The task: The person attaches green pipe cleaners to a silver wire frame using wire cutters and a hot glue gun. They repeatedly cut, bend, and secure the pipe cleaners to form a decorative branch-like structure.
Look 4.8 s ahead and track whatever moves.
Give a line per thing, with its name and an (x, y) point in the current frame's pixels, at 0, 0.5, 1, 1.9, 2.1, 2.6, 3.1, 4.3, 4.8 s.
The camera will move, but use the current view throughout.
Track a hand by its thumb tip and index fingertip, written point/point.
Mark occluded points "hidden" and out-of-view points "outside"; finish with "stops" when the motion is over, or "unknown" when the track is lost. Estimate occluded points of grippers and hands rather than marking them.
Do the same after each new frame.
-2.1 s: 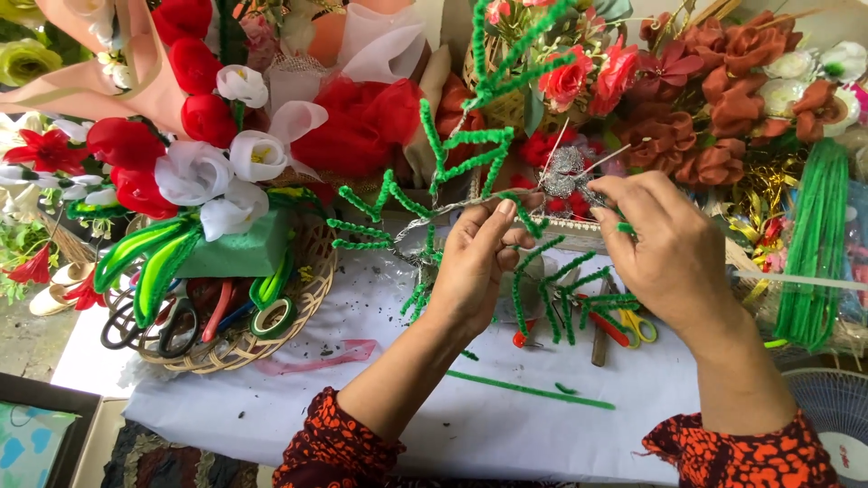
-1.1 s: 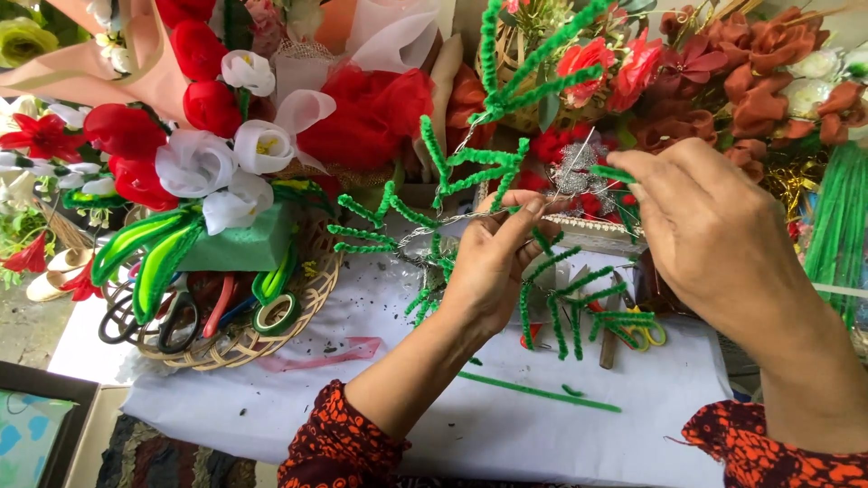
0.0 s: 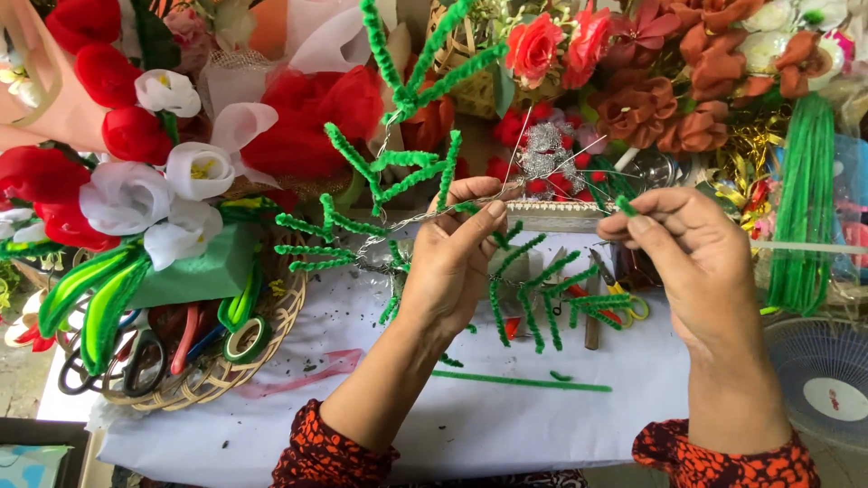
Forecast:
short green pipe cleaner piece: (625, 206) (605, 201) (592, 188) (571, 194) (574, 192) (571, 176) (576, 179) (604, 195) (581, 187)
silver wire branch with green pipe cleaners: (415, 220) (424, 217) (433, 217) (430, 231) (425, 217) (437, 214) (437, 214) (450, 207) (442, 211)
left hand: (498, 208)/(493, 190) (495, 206)/(496, 192) (506, 205)/(508, 189) (509, 235)/(489, 186) (502, 220)/(492, 178) (483, 287)/(470, 241) (571, 276)/(543, 218) (564, 224)/(554, 181) (578, 254)/(558, 204)
right hand: (635, 220)/(635, 209) (616, 211)/(615, 197) (599, 198)/(597, 187) (577, 206)/(582, 187) (580, 205)/(585, 188) (573, 189)/(582, 173) (577, 190)/(585, 172) (630, 200)/(617, 192) (602, 191)/(593, 185)

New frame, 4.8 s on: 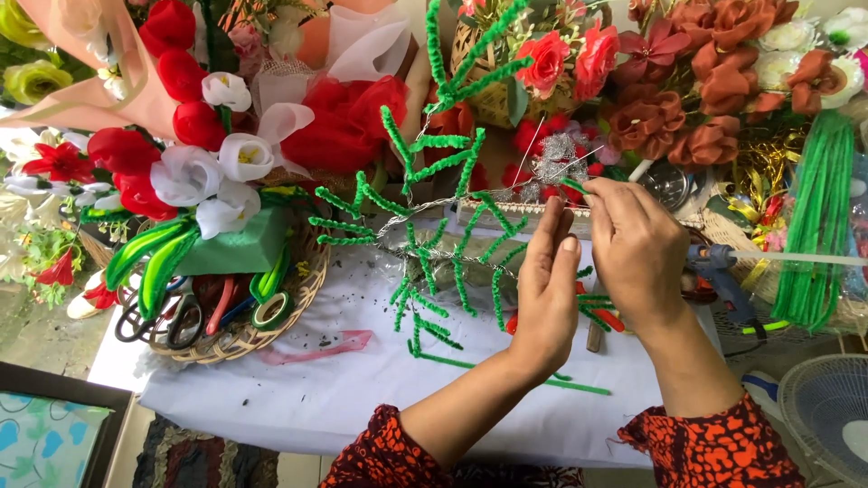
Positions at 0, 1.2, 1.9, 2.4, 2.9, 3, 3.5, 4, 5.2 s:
short green pipe cleaner piece: (575, 186) (651, 318) (600, 363) (596, 363) (593, 364) (594, 363) (591, 363) (601, 367) hidden
silver wire branch with green pipe cleaners: (448, 202) (441, 223) (438, 221) (441, 225) (439, 226) (440, 226) (440, 226) (437, 228) (453, 224)
left hand: (569, 247)/(554, 201) (381, 263)/(374, 245) (388, 261)/(386, 249) (389, 257)/(389, 252) (390, 255)/(388, 260) (391, 255)/(387, 260) (392, 257)/(389, 254) (388, 259)/(381, 250) (416, 156)/(418, 149)
right hand: (594, 190)/(586, 184) (656, 348)/(640, 333) (595, 384)/(588, 369) (590, 385)/(584, 367) (587, 387)/(582, 369) (587, 388)/(582, 369) (585, 387)/(579, 370) (594, 386)/(590, 370) (459, 147)/(466, 140)

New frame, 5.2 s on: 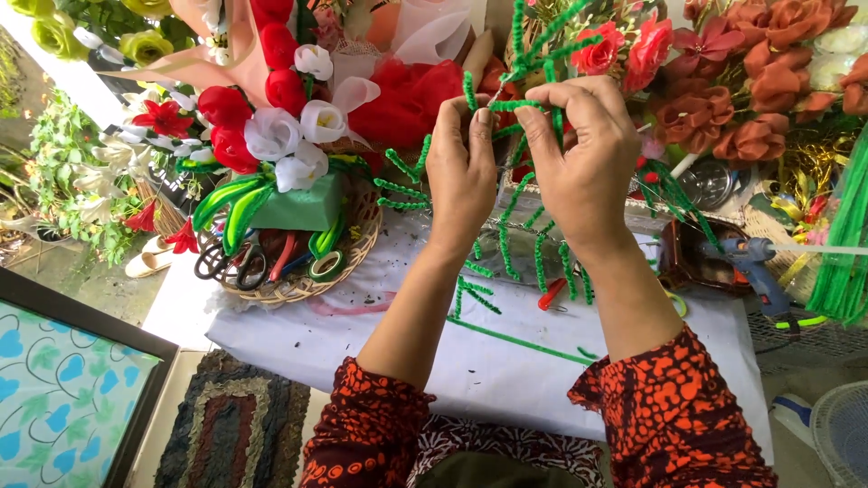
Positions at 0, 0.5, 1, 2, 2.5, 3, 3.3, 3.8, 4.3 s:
left hand: (482, 114)/(483, 110) (474, 113)/(480, 127) (474, 115)/(481, 129) (477, 113)/(481, 136) (480, 112)/(483, 125) (477, 110)/(482, 130) (467, 109)/(485, 115) stops
right hand: (525, 101)/(531, 96) (529, 91)/(533, 95) (522, 95)/(529, 94) (527, 96)/(536, 100) (531, 99)/(537, 98) (524, 89)/(536, 94) (529, 94)/(537, 98) (530, 94)/(536, 90) (582, 101)/(573, 97)

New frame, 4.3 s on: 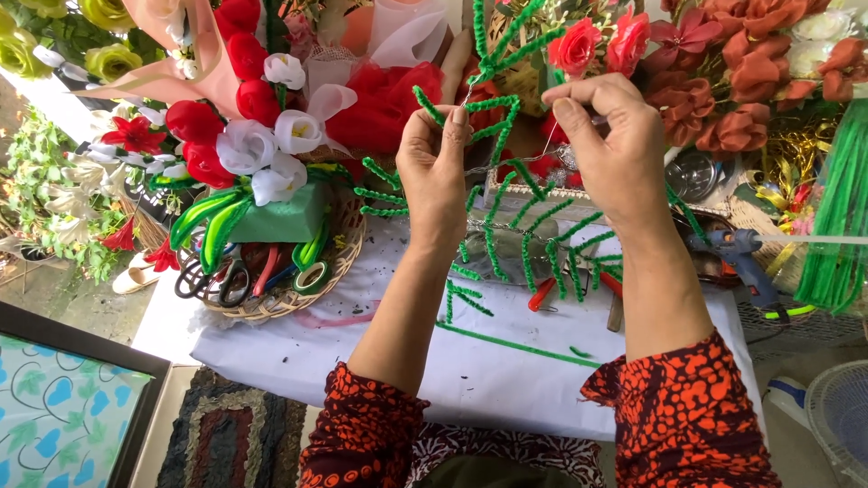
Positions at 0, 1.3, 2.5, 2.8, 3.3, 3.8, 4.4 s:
short green pipe cleaner piece: hidden (625, 224) (596, 324) (584, 327) stops
left hand: (458, 113)/(463, 118) (447, 148)/(375, 108) (412, 256)/(398, 234) (408, 267)/(401, 248) (413, 276)/(406, 258) (411, 276)/(406, 260) (416, 280)/(414, 266)
right hand: (559, 102)/(549, 98) (620, 247)/(611, 234) (593, 346)/(587, 332) (588, 347)/(576, 333) stops

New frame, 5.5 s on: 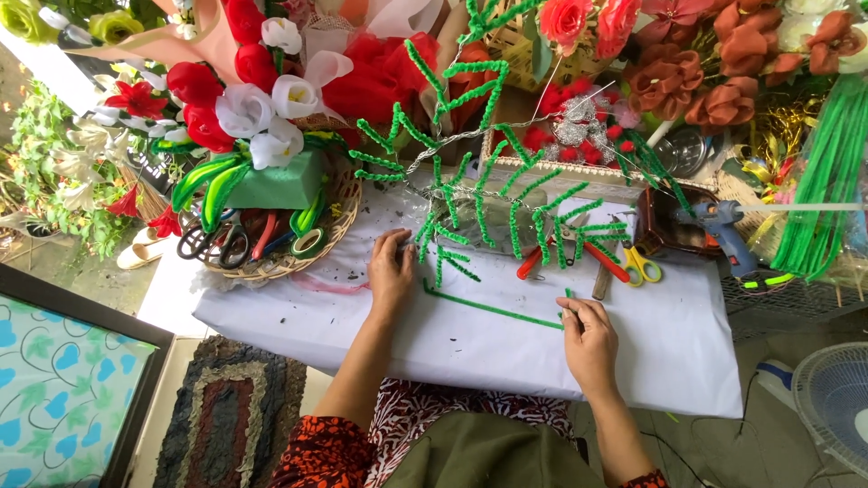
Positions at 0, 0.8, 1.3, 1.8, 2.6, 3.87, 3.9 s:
short green pipe cleaner piece: (568, 294) (570, 293) (579, 298) (589, 234) (532, 151) (582, 156) (584, 158)
left hand: (413, 247)/(410, 233) (411, 245)/(412, 233) (387, 243)/(385, 232) (469, 164)/(490, 133) (469, 134)/(498, 114) (470, 135)/(495, 107) (470, 136)/(494, 108)
right hand: (567, 315)/(558, 302) (570, 313)/(559, 300) (587, 318)/(575, 305) (587, 236)/(583, 221) (529, 150)/(533, 144) (571, 154)/(570, 139) (575, 153)/(573, 139)

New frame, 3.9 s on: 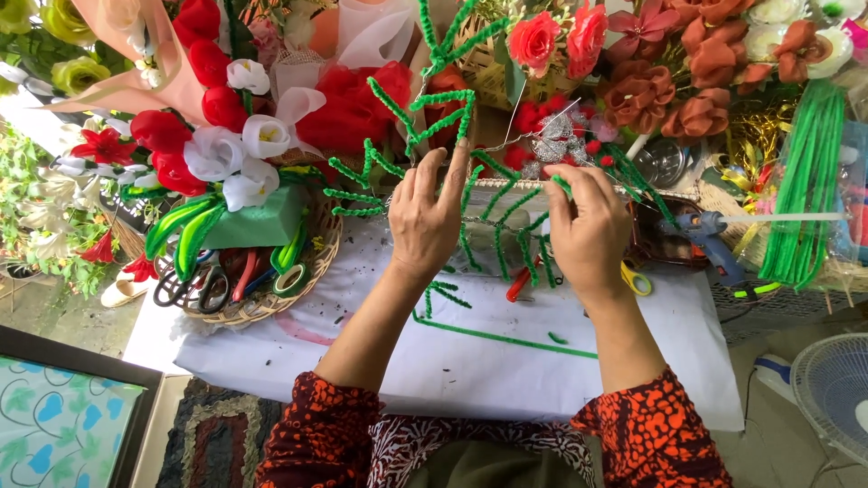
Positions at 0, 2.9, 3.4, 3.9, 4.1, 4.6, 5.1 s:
short green pipe cleaner piece: (560, 183) (578, 331) (574, 334) (619, 242) (603, 177) (584, 116) (584, 159)
right hand: (551, 179)/(548, 165) (570, 328)/(562, 321) (567, 332)/(559, 324) (625, 251)/(604, 240) (620, 179)/(609, 166) (598, 130)/(588, 86) (601, 161)/(593, 154)

